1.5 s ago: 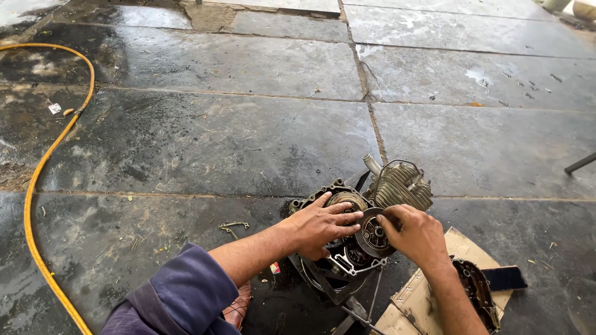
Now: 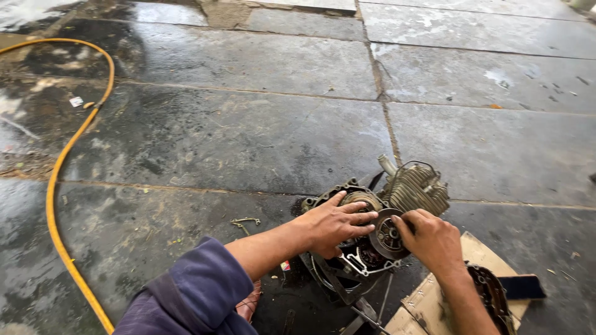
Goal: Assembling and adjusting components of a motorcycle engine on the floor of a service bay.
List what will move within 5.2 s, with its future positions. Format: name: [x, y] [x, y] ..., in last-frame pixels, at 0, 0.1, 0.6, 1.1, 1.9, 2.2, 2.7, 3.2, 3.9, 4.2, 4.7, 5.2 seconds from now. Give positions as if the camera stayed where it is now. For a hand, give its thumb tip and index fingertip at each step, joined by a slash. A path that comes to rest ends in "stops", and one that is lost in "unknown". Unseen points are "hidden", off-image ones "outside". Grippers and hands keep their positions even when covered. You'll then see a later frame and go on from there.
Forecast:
right hand: [395, 218]/[403, 220] [394, 220]/[402, 219] [395, 221]/[400, 213] [398, 221]/[398, 215] [394, 221]/[403, 221] [381, 241]/[386, 229] [381, 240]/[380, 230] [379, 239]/[383, 229] [381, 238]/[383, 232] [382, 237]/[388, 231] [381, 237]/[380, 229] [379, 236]/[381, 228]

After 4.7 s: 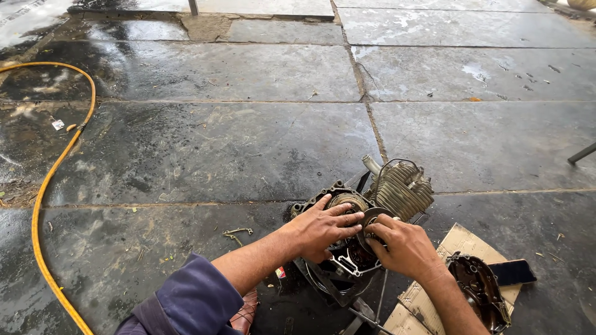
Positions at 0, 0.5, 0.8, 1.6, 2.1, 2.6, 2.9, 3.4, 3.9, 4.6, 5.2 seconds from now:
left hand: [324, 262]/[359, 228] [324, 262]/[360, 228] [325, 256]/[359, 228] [318, 244]/[346, 216] stops
right hand: [368, 238]/[367, 231] [367, 237]/[369, 229] [371, 242]/[363, 229] [370, 241]/[367, 229] [376, 243]/[361, 231] [382, 245]/[380, 232] [395, 244]/[387, 236] [394, 246]/[394, 242] stops

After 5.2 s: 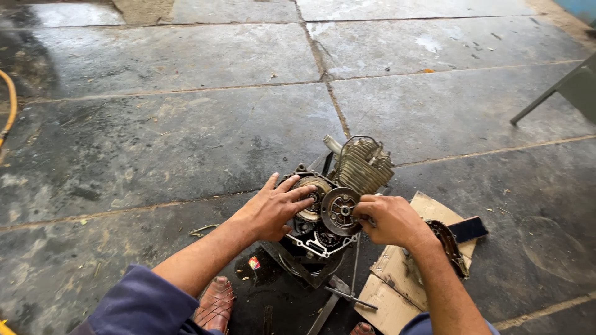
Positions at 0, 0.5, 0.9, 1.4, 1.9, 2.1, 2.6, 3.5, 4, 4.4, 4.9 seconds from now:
right hand: [364, 223]/[359, 215] [359, 223]/[358, 214] [357, 224]/[359, 212] [359, 224]/[360, 217] [335, 220]/[336, 211] stops

